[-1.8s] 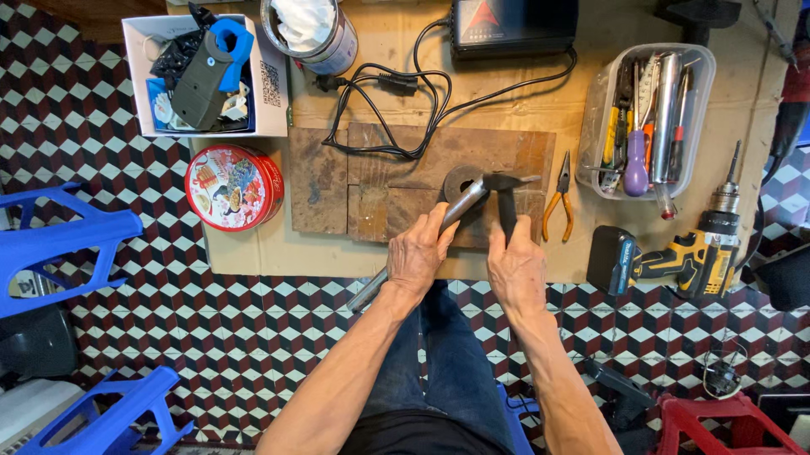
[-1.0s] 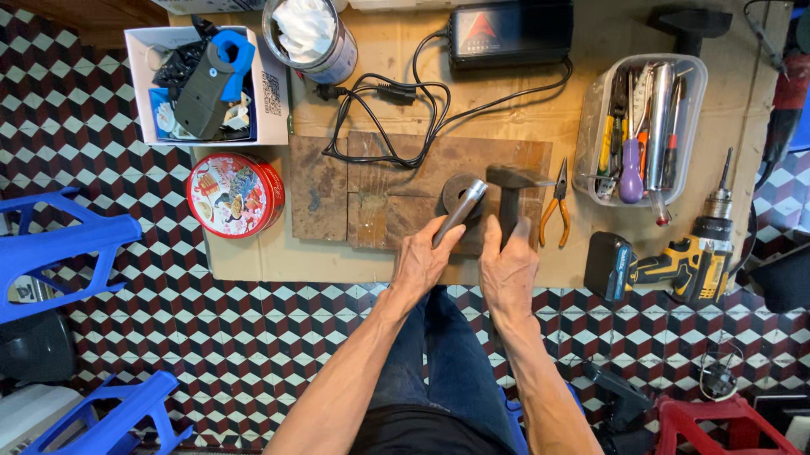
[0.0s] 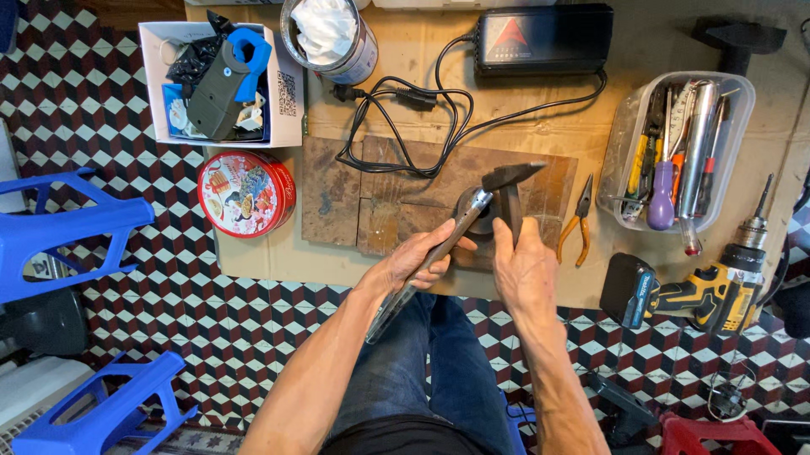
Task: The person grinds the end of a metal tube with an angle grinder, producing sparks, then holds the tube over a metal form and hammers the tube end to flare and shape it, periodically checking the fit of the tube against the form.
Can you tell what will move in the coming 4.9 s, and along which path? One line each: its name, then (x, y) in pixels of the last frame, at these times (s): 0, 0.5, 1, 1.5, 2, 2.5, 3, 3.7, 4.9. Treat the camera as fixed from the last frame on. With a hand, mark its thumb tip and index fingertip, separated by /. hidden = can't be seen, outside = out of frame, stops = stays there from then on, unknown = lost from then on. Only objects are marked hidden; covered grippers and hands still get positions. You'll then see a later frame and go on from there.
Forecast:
shiny metal tube: (425, 264) (430, 262) (432, 257) (430, 265) (434, 270) (433, 268) (405, 281) (427, 296) (410, 281)
hammer with dark wooden handle: (511, 212) (542, 231) (551, 224) (528, 232) (545, 250) (532, 235) (541, 243) (538, 235) (579, 309)
left hand: (449, 222)/(475, 250) (455, 223)/(474, 247) (467, 238)/(461, 236) (470, 248)/(461, 232) (472, 251)/(460, 230) (469, 251)/(457, 227) (439, 275)/(429, 246) (453, 296)/(453, 272) (465, 251)/(463, 218)
right hand: (503, 223)/(519, 233) (514, 231)/(525, 237) (528, 233)/(542, 236) (518, 246)/(538, 251) (529, 248)/(543, 258) (523, 247)/(542, 255) (530, 258)/(549, 262) (527, 255)/(548, 244) (555, 312)/(553, 316)

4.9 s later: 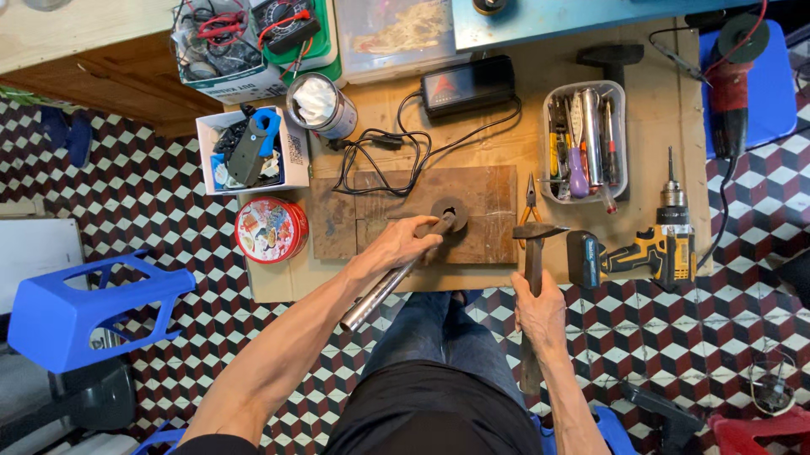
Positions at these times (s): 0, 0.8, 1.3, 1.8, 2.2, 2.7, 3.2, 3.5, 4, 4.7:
shiny metal tube: (400, 272) (421, 205) (421, 203) (442, 203) (448, 206) (456, 214) (456, 217) (454, 213) (440, 229) (443, 216)
hammer with dark wooden handle: (534, 269) (553, 278) (467, 180) (435, 184) (450, 181) (540, 267) (523, 258) (490, 259) (484, 253) (499, 241)
left hand: (437, 239)/(435, 218) (450, 207)/(451, 216) (459, 207)/(465, 207) (438, 195)/(447, 172) (462, 216)/(460, 193) (466, 227)/(463, 207) (465, 226)/(462, 208) (466, 225)/(463, 196) (467, 227)/(469, 196) (456, 224)/(450, 203)
right hand: (515, 274)/(517, 280) (521, 279)/(524, 270) (440, 218)/(462, 192) (434, 214)/(449, 202) (440, 216)/(454, 188) (519, 287)/(552, 246) (514, 290)/(535, 237) (490, 287)/(494, 235) (491, 281)/(489, 224) (497, 265)/(503, 211)

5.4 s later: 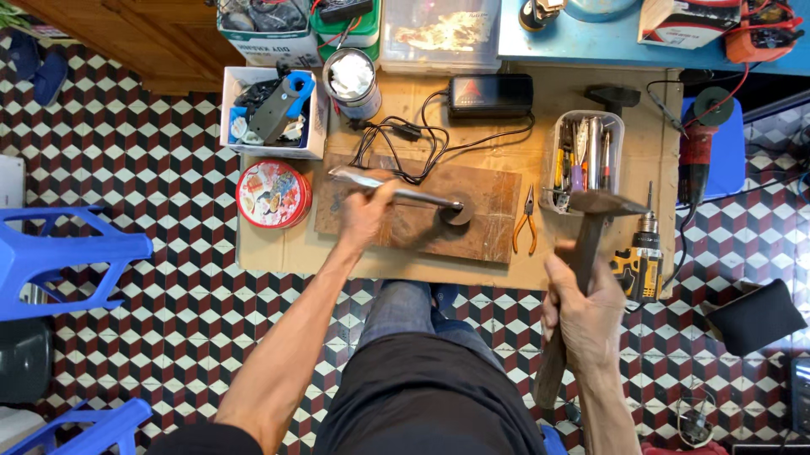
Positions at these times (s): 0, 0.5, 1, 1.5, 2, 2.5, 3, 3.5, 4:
shiny metal tube: (397, 191) (389, 219) (414, 209) (460, 165) (465, 160) (463, 149) (461, 158) (458, 174) (459, 175)
hammer with dark wooden handle: (585, 253) (496, 238) (498, 246) (498, 224) stops
left hand: (394, 185)/(394, 183) (373, 213)/(376, 231) (432, 210)/(431, 190) (479, 137)/(476, 124) (482, 134)/(489, 138) (499, 121)/(489, 128) (502, 123)/(485, 136) (498, 127)/(477, 144) (500, 126)/(479, 146)
right hand: (551, 262)/(556, 248) (482, 244)/(482, 246) (486, 250)/(488, 253) (487, 229)/(495, 233) stops

